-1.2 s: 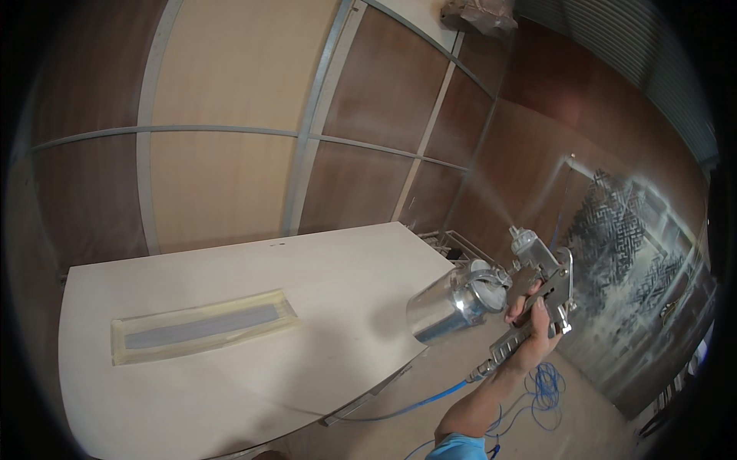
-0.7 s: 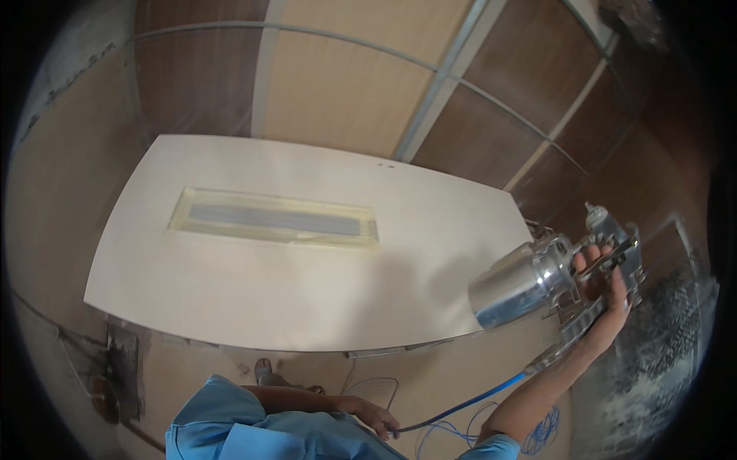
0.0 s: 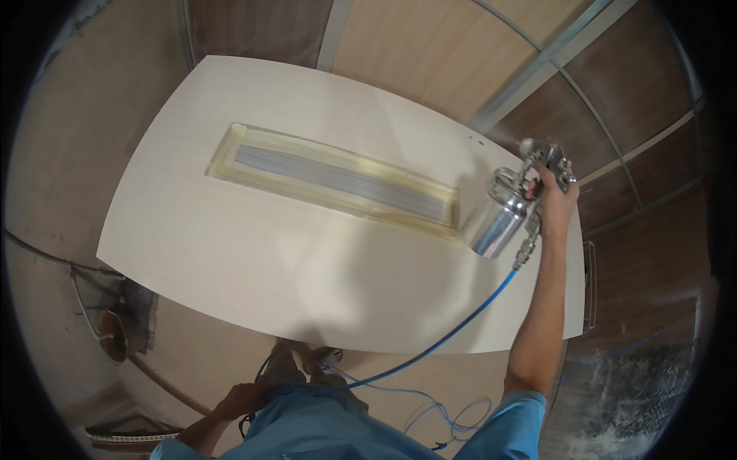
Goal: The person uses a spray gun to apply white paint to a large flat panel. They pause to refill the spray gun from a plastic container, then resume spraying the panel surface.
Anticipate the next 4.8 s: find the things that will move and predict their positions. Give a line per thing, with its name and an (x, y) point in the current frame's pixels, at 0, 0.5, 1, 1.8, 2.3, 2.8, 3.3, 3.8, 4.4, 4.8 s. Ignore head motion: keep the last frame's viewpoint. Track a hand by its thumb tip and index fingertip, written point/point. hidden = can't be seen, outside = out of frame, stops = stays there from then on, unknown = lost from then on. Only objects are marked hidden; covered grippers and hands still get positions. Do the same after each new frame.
metal spray gun with paint cup: (521, 193) (517, 187) (529, 208) (462, 166) (464, 170) (561, 274) (565, 285) (552, 262) (560, 268) (575, 309)
blue air hose: (420, 355) (430, 351) (420, 340) (400, 349) (410, 355) (472, 381) (473, 392) (465, 384) (452, 383) (502, 402)
left hand: (270, 400)/(273, 387) (286, 418)/(289, 411) (266, 387)/(267, 384) (270, 427)/(273, 421) (297, 445)/(300, 440) (335, 440)/(335, 437) (342, 440)/(339, 439) outside outside outside
right hand: (541, 166)/(540, 165) (545, 162)/(540, 164) (546, 180)/(545, 182) (485, 137)/(486, 137) (485, 144)/(485, 143) (576, 258)/(576, 259) (582, 270)/(581, 272) (571, 242)/(570, 243) (585, 243)/(584, 241) (597, 283)/(595, 281)

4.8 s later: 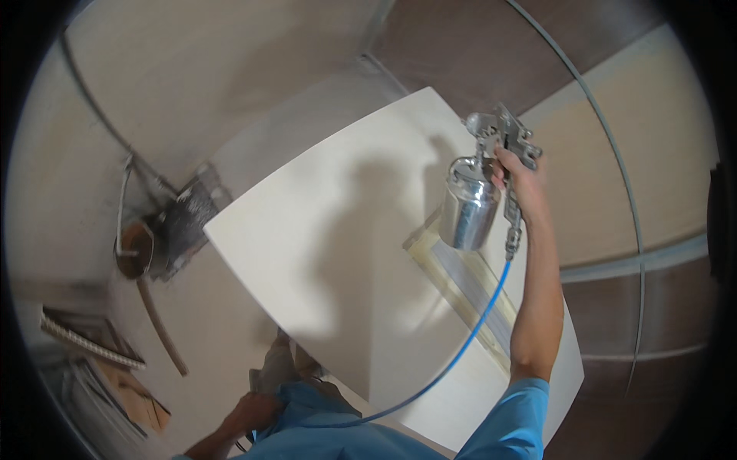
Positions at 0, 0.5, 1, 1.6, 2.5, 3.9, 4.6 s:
metal spray gun with paint cup: (484, 181) (491, 178) (504, 155) (507, 158) (560, 253) (607, 309) (599, 404)
blue air hose: (440, 375) (531, 382) (507, 372) (436, 326) (459, 404) (474, 443) outside
left hand: (278, 413)/(279, 410) (335, 432)/(339, 425) (334, 410)/(335, 408) (301, 395)/(302, 394) (314, 406)/(316, 405) (319, 428)/(328, 424) (348, 424)/(346, 419)
right hand: (498, 148)/(500, 153) (507, 146)/(491, 146) (510, 126)/(513, 133) (525, 135)/(522, 134) (580, 237)/(579, 237) (630, 300)/(627, 295) (616, 393)/(615, 393)

